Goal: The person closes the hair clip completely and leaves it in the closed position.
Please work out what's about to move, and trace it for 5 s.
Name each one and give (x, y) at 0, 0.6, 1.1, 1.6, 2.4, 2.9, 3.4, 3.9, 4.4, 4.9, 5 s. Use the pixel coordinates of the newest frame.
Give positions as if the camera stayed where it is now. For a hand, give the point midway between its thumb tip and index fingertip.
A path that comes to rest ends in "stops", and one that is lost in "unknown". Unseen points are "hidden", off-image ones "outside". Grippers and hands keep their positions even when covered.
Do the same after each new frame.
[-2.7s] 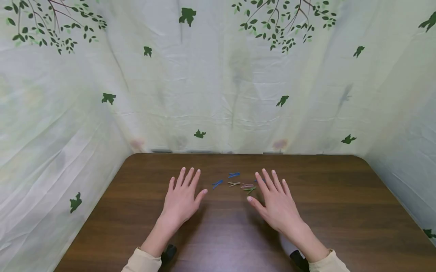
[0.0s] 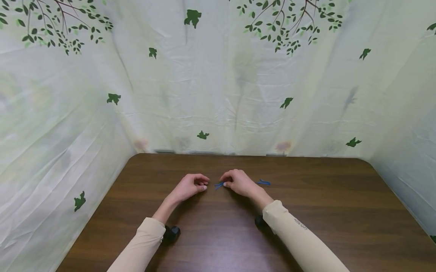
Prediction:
blue snap hair clip: (220, 185) (220, 186) (220, 184) (224, 181) (229, 181) (235, 185) (239, 189) (242, 194) (246, 203) (243, 208) (242, 209)
left hand: (202, 184) (202, 184) (201, 183) (202, 181) (208, 179) (214, 182) (220, 189) (222, 196) (226, 203) (231, 208) (232, 209)
right hand: (216, 183) (216, 185) (217, 183) (219, 181) (225, 180) (231, 185) (236, 188) (239, 195) (242, 201) (240, 207) (239, 208)

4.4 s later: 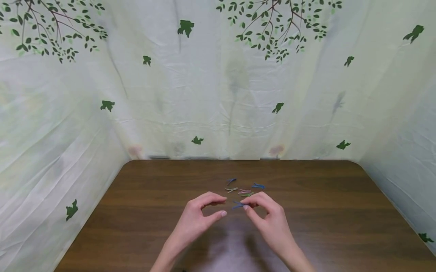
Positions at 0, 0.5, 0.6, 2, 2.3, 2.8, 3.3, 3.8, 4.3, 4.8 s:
blue snap hair clip: (239, 205) (236, 210) (235, 211) (235, 218) (234, 214) (234, 214) (233, 214) (230, 212) (227, 211) (223, 207)
left hand: (221, 207) (225, 211) (226, 212) (224, 217) (225, 215) (225, 213) (223, 214) (218, 212) (215, 212) (211, 208)
right hand: (236, 204) (234, 210) (233, 210) (233, 217) (233, 212) (232, 213) (229, 216) (226, 215) (223, 214) (219, 210)

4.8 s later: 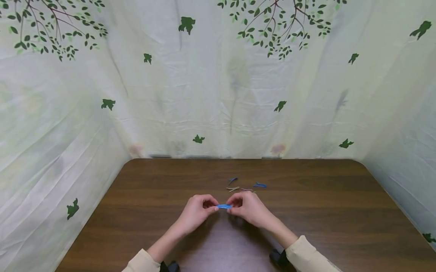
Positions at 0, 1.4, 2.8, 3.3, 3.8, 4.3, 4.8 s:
left hand: (212, 207) (207, 205) (210, 196) (213, 191) (214, 190) stops
right hand: (221, 209) (216, 206) (225, 196) (231, 187) (230, 186) (228, 188) (228, 189)

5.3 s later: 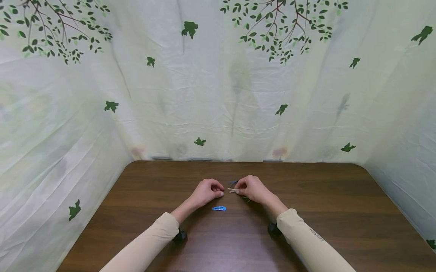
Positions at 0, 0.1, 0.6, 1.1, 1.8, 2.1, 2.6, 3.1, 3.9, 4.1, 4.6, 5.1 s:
white snap hair clip: (233, 190) (233, 190) (232, 187) (233, 188) (239, 193) (240, 197) (239, 204) (240, 214) (235, 221) (233, 223) stops
left hand: (217, 192) (217, 191) (214, 188) (216, 188) (220, 193) (222, 197) (222, 207) (221, 217) (224, 222) (224, 225) (222, 227) (223, 228)
right hand: (229, 192) (229, 192) (229, 188) (230, 190) (236, 194) (237, 197) (238, 205) (238, 215) (233, 223) (231, 225) stops

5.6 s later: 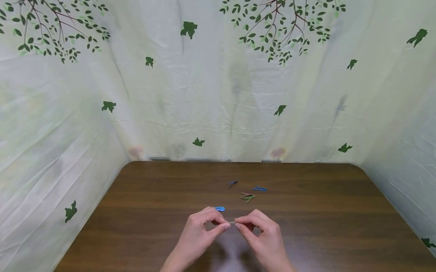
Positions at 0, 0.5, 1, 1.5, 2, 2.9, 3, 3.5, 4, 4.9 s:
white snap hair clip: (232, 222) (231, 222) (233, 223) (233, 224) (234, 223) (235, 204) (234, 203) (235, 203) (235, 206) (235, 209)
left hand: (223, 226) (222, 224) (222, 224) (222, 225) (224, 225) (224, 206) (223, 204) (224, 205) (224, 208) (224, 210)
right hand: (230, 223) (229, 224) (229, 226) (230, 226) (231, 225) (232, 208) (232, 206) (232, 205) (233, 208) (233, 210)

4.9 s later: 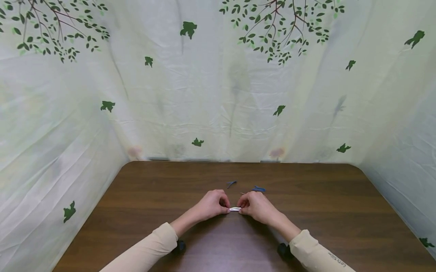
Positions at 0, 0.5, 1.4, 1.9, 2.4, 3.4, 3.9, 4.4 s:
left hand: (223, 210) (224, 206) (230, 200) (230, 200) (231, 200) (229, 198) (226, 197) (223, 198)
right hand: (232, 210) (237, 202) (249, 195) (248, 197) (245, 199) (244, 199) (241, 197) (239, 199)

